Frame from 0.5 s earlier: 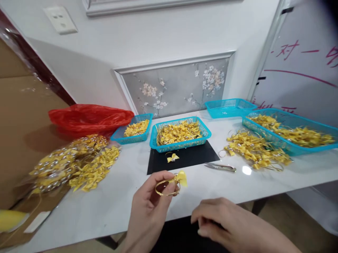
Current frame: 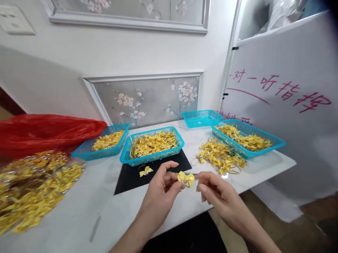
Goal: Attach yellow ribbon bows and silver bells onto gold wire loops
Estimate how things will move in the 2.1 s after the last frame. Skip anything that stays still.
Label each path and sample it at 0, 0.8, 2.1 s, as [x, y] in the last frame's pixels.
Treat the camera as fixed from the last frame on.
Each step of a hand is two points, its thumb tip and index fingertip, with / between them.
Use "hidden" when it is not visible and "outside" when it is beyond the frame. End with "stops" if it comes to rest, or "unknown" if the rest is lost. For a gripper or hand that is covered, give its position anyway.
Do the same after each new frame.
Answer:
yellow ribbon bow with gold wire loop: [185, 179] [203, 181] [192, 190]
left hand: [185, 180]/[180, 166] [197, 184]/[195, 174] [189, 185]/[193, 193]
right hand: [201, 184]/[195, 181] [214, 180]/[211, 184] [202, 189]/[199, 183]

